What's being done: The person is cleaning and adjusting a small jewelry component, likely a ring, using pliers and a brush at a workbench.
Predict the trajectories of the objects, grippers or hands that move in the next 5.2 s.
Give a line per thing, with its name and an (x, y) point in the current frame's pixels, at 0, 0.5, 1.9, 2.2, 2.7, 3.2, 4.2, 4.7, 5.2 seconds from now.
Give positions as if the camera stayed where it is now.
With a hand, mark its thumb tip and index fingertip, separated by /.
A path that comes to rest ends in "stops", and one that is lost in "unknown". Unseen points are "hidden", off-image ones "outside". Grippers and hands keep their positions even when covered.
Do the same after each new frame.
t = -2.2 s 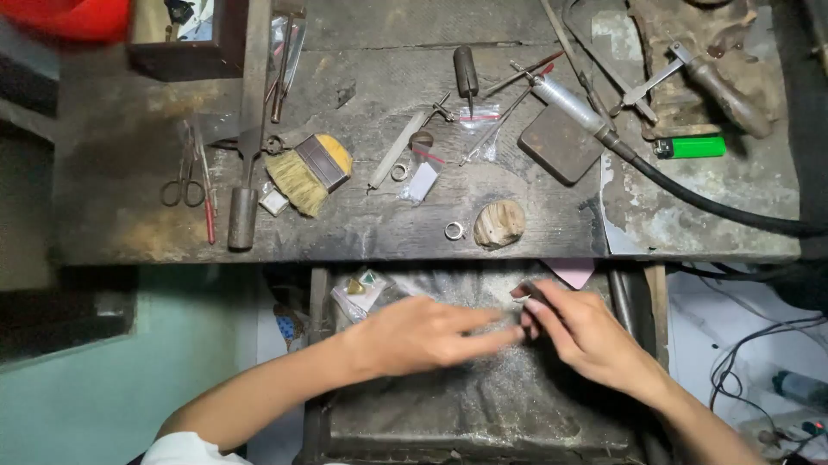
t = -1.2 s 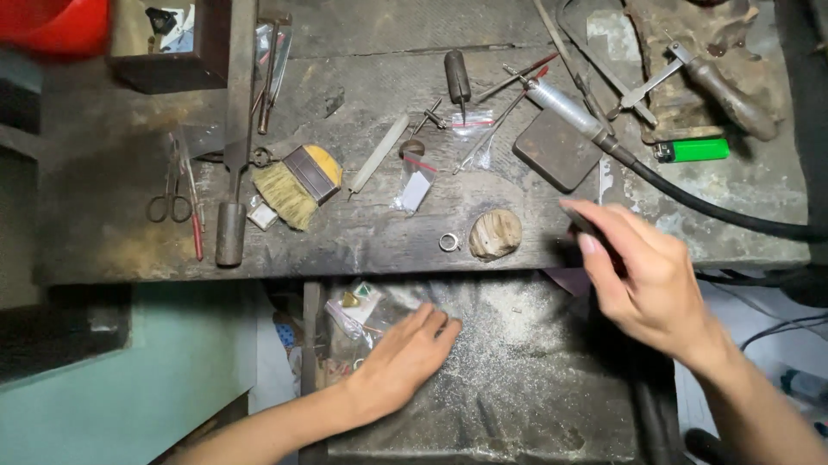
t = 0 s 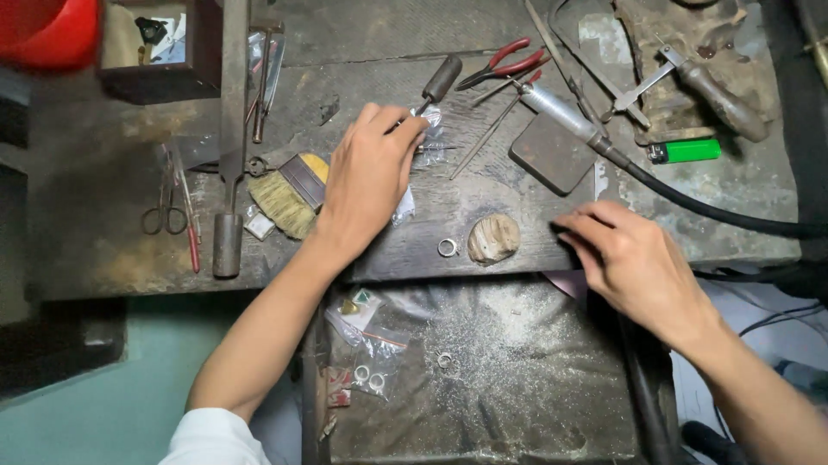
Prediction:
small clear zip bag: (430, 136) (428, 133) (454, 220) (447, 221) (446, 220) (479, 274) (387, 187) (395, 187) (414, 320)
zip bag with white label: (404, 204) (404, 204) (404, 204) (404, 204) (404, 204) (404, 204) (404, 204) (395, 213) (417, 359)
dark cylindrical sanding roll: (442, 79) (442, 57) (441, 64) stops
left hand: (418, 137)/(421, 123) (416, 120)/(411, 105) (474, 221)/(451, 212) (472, 227)/(454, 213) (470, 225)/(459, 212) (470, 274)/(468, 265) (392, 186)/(391, 170) (394, 195)/(382, 192) (419, 338)/(407, 341)
right hand: (566, 242)/(554, 221) (588, 267)/(566, 234) (477, 211)/(479, 221) (465, 213)/(462, 222) (465, 213)/(457, 218) (501, 271)/(501, 259) (516, 323)/(514, 286) (521, 330)/(515, 299) (525, 322)/(521, 295)

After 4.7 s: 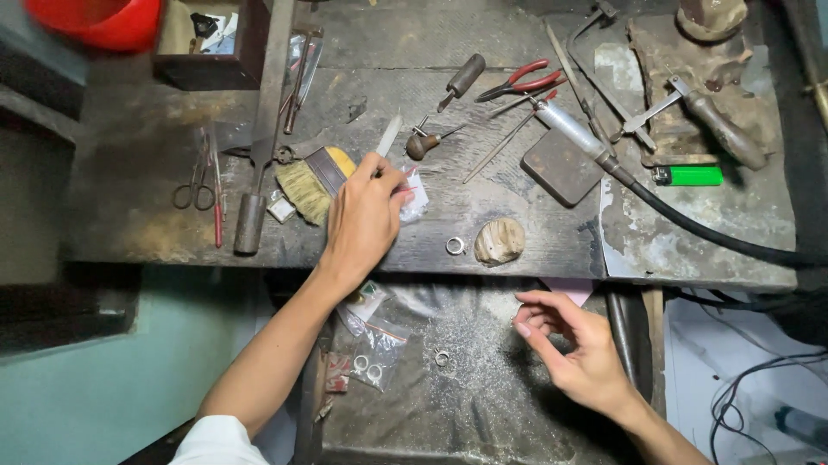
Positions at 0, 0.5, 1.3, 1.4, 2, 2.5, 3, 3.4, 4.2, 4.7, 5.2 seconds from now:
red-handled pliers: (517, 81) (517, 81) (517, 81) (517, 81) (497, 79) (348, 115) (309, 131) (304, 147) stops
small clear zip bag: (413, 185) (419, 313) (408, 299) stops
zip bag with white label: (413, 204) (420, 345) hidden hidden hidden hidden hidden hidden hidden hidden hidden
dark cylindrical sanding roll: (466, 75) (466, 75) (466, 75) (466, 75) (443, 44) (424, 18) outside outside outside hidden hidden
graver with round wooden handle: (420, 146) (420, 146) (420, 146) (420, 146) (420, 146) (420, 146) (420, 146) (420, 146) (418, 70) (502, 83) (502, 83)
flat steel tweezers: (387, 138) (387, 138) (387, 138) (387, 138) (387, 138) (387, 138) (387, 138) (368, 128) (339, 112) (347, 131) (351, 143)
red-handled needle file: (520, 102) (520, 102) (520, 102) (520, 102) (518, 92) (527, 95) (537, 98) (469, 101) (439, 88) (584, 189) (602, 219)
left hand: (411, 193)/(400, 188) (421, 331)/(410, 333) (455, 187)/(460, 167) (458, 153)/(463, 133) (468, 88)/(472, 102) (342, 139)/(334, 144) (373, 167)/(365, 154) (387, 158)/(392, 145) (386, 159)/(394, 152) (390, 189)/(394, 172) (463, 258)/(461, 236)
right hand: (520, 330)/(517, 300) (525, 324)/(523, 298) (590, 190)/(589, 172) (600, 153)/(595, 134) (513, 135)/(516, 137) (500, 132)/(503, 130) (480, 145)/(479, 140) (483, 110)/(474, 98) (449, 118)/(457, 88) (572, 218)/(582, 192) (617, 235)/(609, 212)

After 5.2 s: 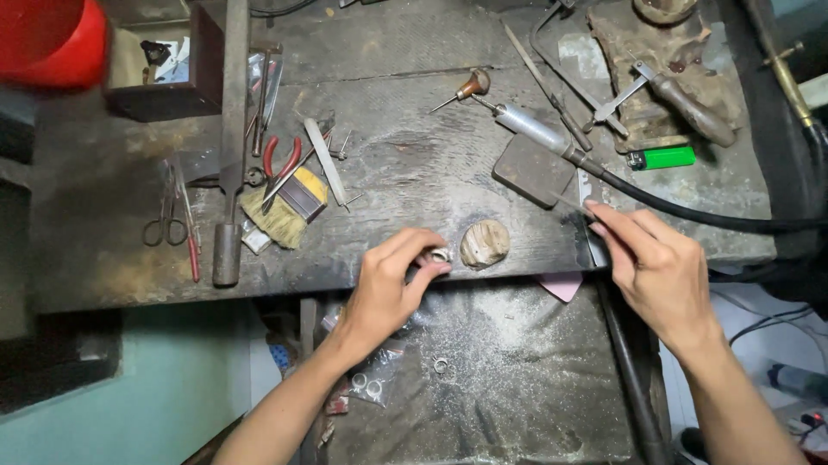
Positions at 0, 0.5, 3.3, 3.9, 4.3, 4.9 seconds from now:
yellow-handled bristle brush: (285, 207) (285, 207) (285, 207) (285, 207) (266, 210) (274, 216)
silver ring with wide head: (440, 254) (433, 264) (445, 259) (453, 273) hidden hidden
red-handled needle file: (585, 213) (569, 219) hidden (490, 253) (351, 268) (351, 268)
left hand: (451, 266)/(446, 244) (451, 279)/(430, 268) (443, 268)/(441, 260) (487, 304)/(459, 277) (431, 271)/(409, 257) (375, 234)/(370, 215)

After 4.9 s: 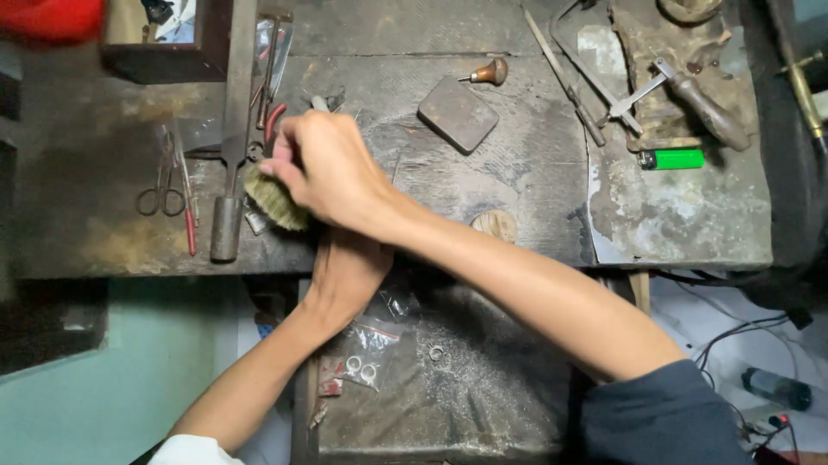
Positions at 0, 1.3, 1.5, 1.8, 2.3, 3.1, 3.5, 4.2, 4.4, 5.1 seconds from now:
yellow-handled bristle brush: (279, 191) (528, 124) (548, 210) (555, 254) (544, 265) (598, 248) (560, 277) (511, 286) (562, 198) (436, 213)
silver ring with wide head: hidden (450, 29) (375, 25) (420, 131) (412, 198) (467, 206) (464, 204) (396, 169) stops
graver with round wooden handle: (490, 72) (462, 43) (391, 26) (399, 27) stops
left hand: (378, 218)/(374, 197) (442, 55)/(442, 35) (394, 61)/(379, 39) (427, 148)/(419, 143) (416, 210)/(409, 211) (473, 220)/(474, 194) (469, 219)/(470, 194) (400, 177)/(398, 153) stops
right hand: (274, 175)/(290, 163) (559, 140)/(519, 125) (580, 207)/(531, 211) (595, 253)/(543, 248) (587, 277)/(546, 248) (638, 278)/(615, 235) (604, 298)/(582, 257) (557, 300)/(512, 278) (565, 204)/(566, 159) (453, 256)/(421, 205)

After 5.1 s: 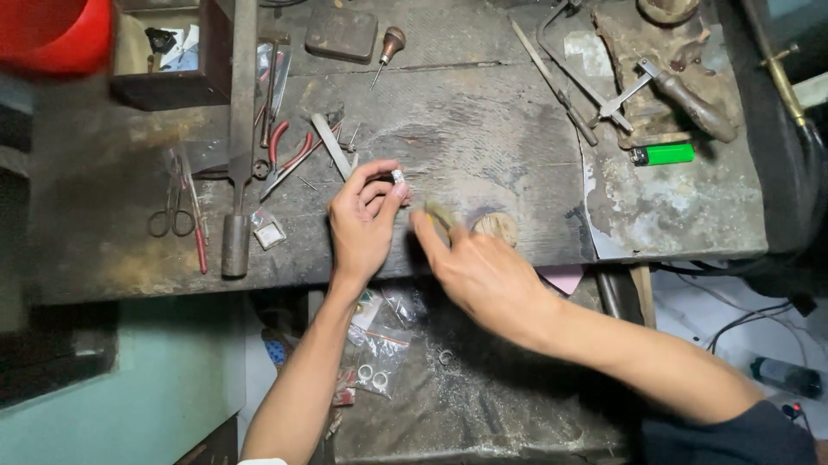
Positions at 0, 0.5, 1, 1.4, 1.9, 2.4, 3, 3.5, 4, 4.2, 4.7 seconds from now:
yellow-handled bristle brush: (441, 220) (443, 265) (421, 190) (420, 199) (483, 223) (504, 252) (534, 277) (508, 180) (435, 185) (418, 174) (392, 129)
silver ring with wide head: (399, 176) (396, 179) (385, 169) (369, 164) (411, 180) (412, 185) (413, 183) (405, 178) (375, 165) (351, 167) (319, 172)
left hand: (402, 186)/(396, 165) (401, 188)/(394, 168) (389, 180)/(383, 160) (369, 174)/(363, 155) (412, 188)/(411, 174) (414, 192)/(413, 172) (414, 192)/(413, 171) (407, 189)/(405, 168) (373, 174)/(372, 158) (348, 174)/(344, 158) (321, 182)/(308, 164)
right hand: (460, 260)/(426, 212) (498, 301)/(424, 245) (446, 243)/(442, 222) (432, 220)/(421, 218) (523, 255)/(473, 229) (524, 277)/(508, 277) (542, 298)/(516, 281) (506, 189)/(524, 146) (456, 233)/(433, 203) (463, 214)/(437, 178) (427, 137)/(398, 136)

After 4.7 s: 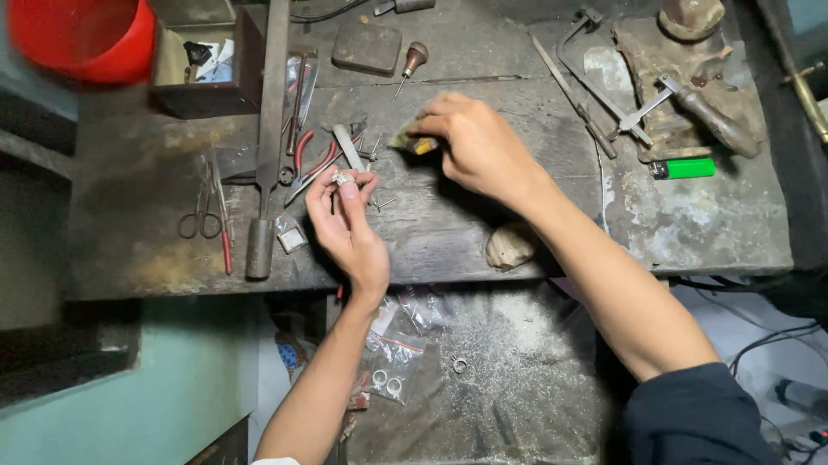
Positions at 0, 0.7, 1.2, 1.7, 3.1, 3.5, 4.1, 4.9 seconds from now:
yellow-handled bristle brush: (414, 138) (454, 253) (469, 306) (501, 359) (563, 171) stops
silver ring with wide head: (343, 178) (364, 175) (403, 206) hidden (529, 194) (524, 196) (521, 198) (525, 204)
left hand: (345, 188)/(332, 171) (366, 185)/(356, 169) (415, 218)/(406, 199) (465, 309)/(491, 311) (532, 203)/(531, 185) (527, 210)/(524, 187) (522, 207)/(516, 183) (529, 209)/(530, 194)
right hand: (448, 146)/(419, 145) (486, 241)/(454, 240) (517, 333)/(483, 299) (514, 357)/(510, 322) (605, 220)/(605, 209) (549, 214)/(546, 201) (539, 205)/(540, 192) (535, 209)/(531, 202)

